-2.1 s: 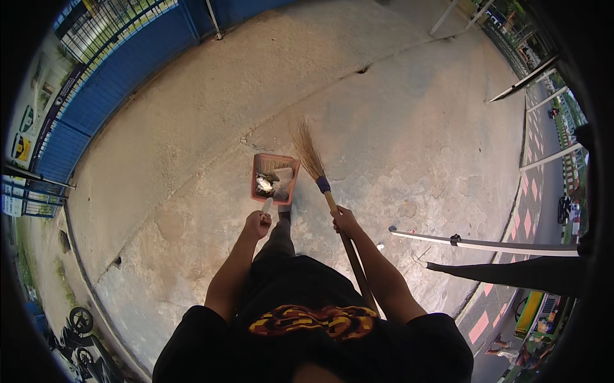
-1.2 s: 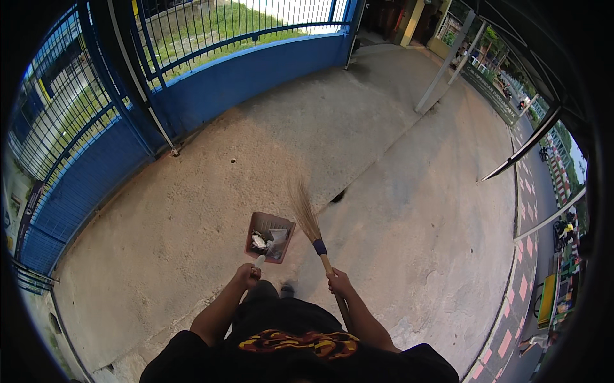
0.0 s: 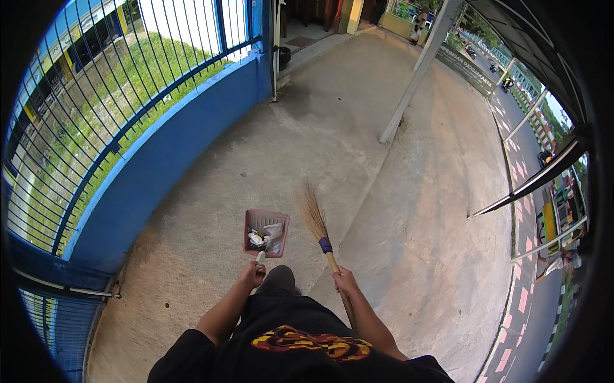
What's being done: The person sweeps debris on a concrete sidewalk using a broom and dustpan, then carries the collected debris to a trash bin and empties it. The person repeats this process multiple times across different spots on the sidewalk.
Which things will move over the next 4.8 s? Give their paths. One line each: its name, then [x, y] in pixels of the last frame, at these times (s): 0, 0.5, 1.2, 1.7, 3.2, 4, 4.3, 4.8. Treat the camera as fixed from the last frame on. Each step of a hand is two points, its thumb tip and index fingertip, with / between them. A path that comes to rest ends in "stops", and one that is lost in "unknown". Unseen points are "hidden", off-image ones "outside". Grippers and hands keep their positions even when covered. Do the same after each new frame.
straw broom with purple binding: [325, 245] [361, 162] [355, 84] [348, 63] [314, 41] stops
pink dustpan with white handle: [266, 234] [311, 151] [321, 82] [319, 61] [288, 33] [282, 37] stops
clump of paper and plastic litter: [264, 237] [310, 154] [320, 84] [318, 62] [287, 34] stops
left hand: [258, 262]/[263, 262] [305, 170]/[307, 172] [320, 93]/[322, 95] [319, 67]/[321, 70] [298, 37]/[297, 38] stops
right hand: [332, 273]/[332, 271] [369, 182]/[368, 181] [364, 92]/[363, 93] [356, 68]/[355, 69] [318, 41]/[319, 40] stops

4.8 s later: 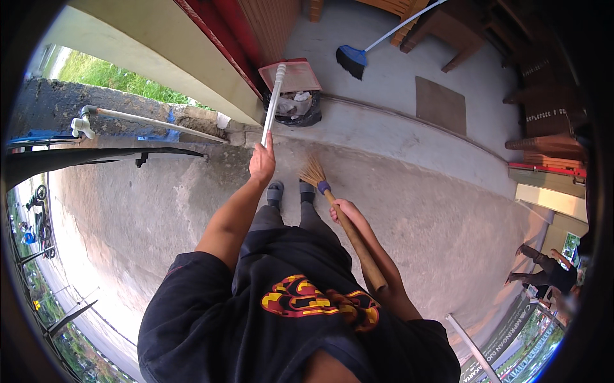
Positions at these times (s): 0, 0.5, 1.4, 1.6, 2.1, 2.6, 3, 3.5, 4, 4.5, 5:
straw broom with purple binding: [323, 188] [316, 189] [174, 259] [156, 268] [132, 280] [114, 280] [102, 275] [93, 276] [84, 270] [77, 272] [71, 266]
pink dustpan with white handle: [290, 79] [269, 112] [179, 299] [180, 307] [160, 316] [133, 306] [120, 304] [109, 298] [98, 295] [91, 294] [81, 282]
left hand: [266, 154]/[267, 131] [254, 189]/[243, 172] [201, 299]/[201, 300] [195, 308]/[196, 309] [170, 317]/[171, 317] [141, 311]/[140, 309] [126, 309]/[126, 307] [114, 302]/[113, 301] [102, 298]/[101, 297] [94, 297]/[94, 296] [84, 286]/[83, 284]
right hand: [332, 202]/[333, 207] [326, 199]/[328, 205] [182, 256]/[184, 255] [167, 267]/[166, 263] [135, 277]/[136, 274] [116, 280]/[117, 278] [103, 274]/[104, 272] [93, 274]/[94, 273] [84, 270]/[85, 269] [77, 271]/[78, 270] [71, 265]/[71, 265]

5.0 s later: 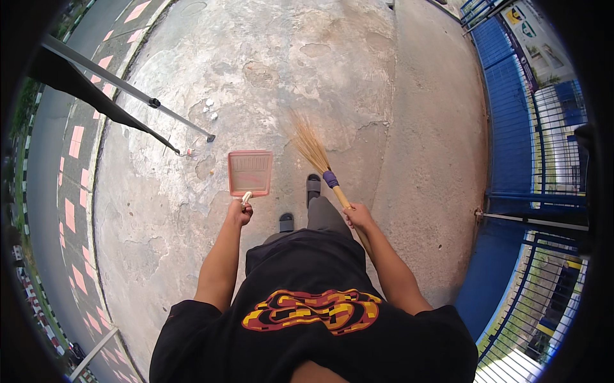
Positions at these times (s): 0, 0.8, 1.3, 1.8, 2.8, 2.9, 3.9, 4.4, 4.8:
straw broom with purple binding: [330, 179] [300, 42] [259, 8] [284, 12] [314, 13] [312, 11] [296, 26] [301, 19] [328, 28]
pink dustpan with white handle: [250, 173] [245, 82] [261, 52] [264, 36] [265, 39] [265, 38] [283, 60] [286, 60] [288, 62]
small brown leaf: hidden [249, 67] [249, 67] [249, 67] [249, 67] [249, 67] [280, 78] [297, 85] [298, 86]
left hand: [241, 197]/[247, 197] [251, 104]/[254, 105] [274, 62]/[276, 62] [277, 42]/[278, 44] [285, 42]/[285, 44] [285, 42]/[285, 44] [304, 64]/[305, 65] [310, 67]/[310, 68] [310, 68]/[311, 69]
right hand: [341, 208]/[342, 210] [319, 53]/[321, 57] [275, 9]/[276, 10] [301, 4]/[298, 6] [330, 2]/[326, 4] [329, 1]/[325, 3] [315, 16]/[309, 18] [322, 13]/[318, 13] [347, 17]/[341, 18]

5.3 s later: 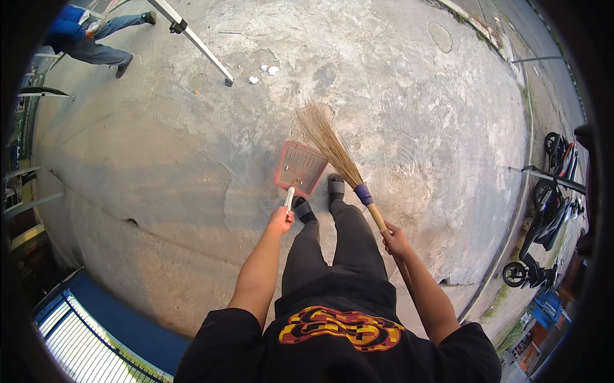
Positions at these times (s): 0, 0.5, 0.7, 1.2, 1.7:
straw broom with purple binding: [364, 194] [362, 101] [358, 91] [373, 107] [362, 97]
pink dustpan with white handle: [299, 169] [295, 128] [300, 110] [297, 103] [285, 96]
crumpled white paper: [273, 70] [273, 70] [273, 70] [273, 70] [277, 92]
small brown leaf: [296, 182] [292, 151] [296, 134] [298, 128] [292, 120]
left hand: [287, 206]/[288, 208] [292, 166]/[294, 168] [296, 143]/[297, 145] [299, 139]/[300, 142] [297, 120]/[298, 120]
right hand: [381, 231]/[381, 220] [386, 128]/[384, 121] [382, 114]/[380, 110] [405, 122]/[400, 116] [396, 105]/[390, 98]

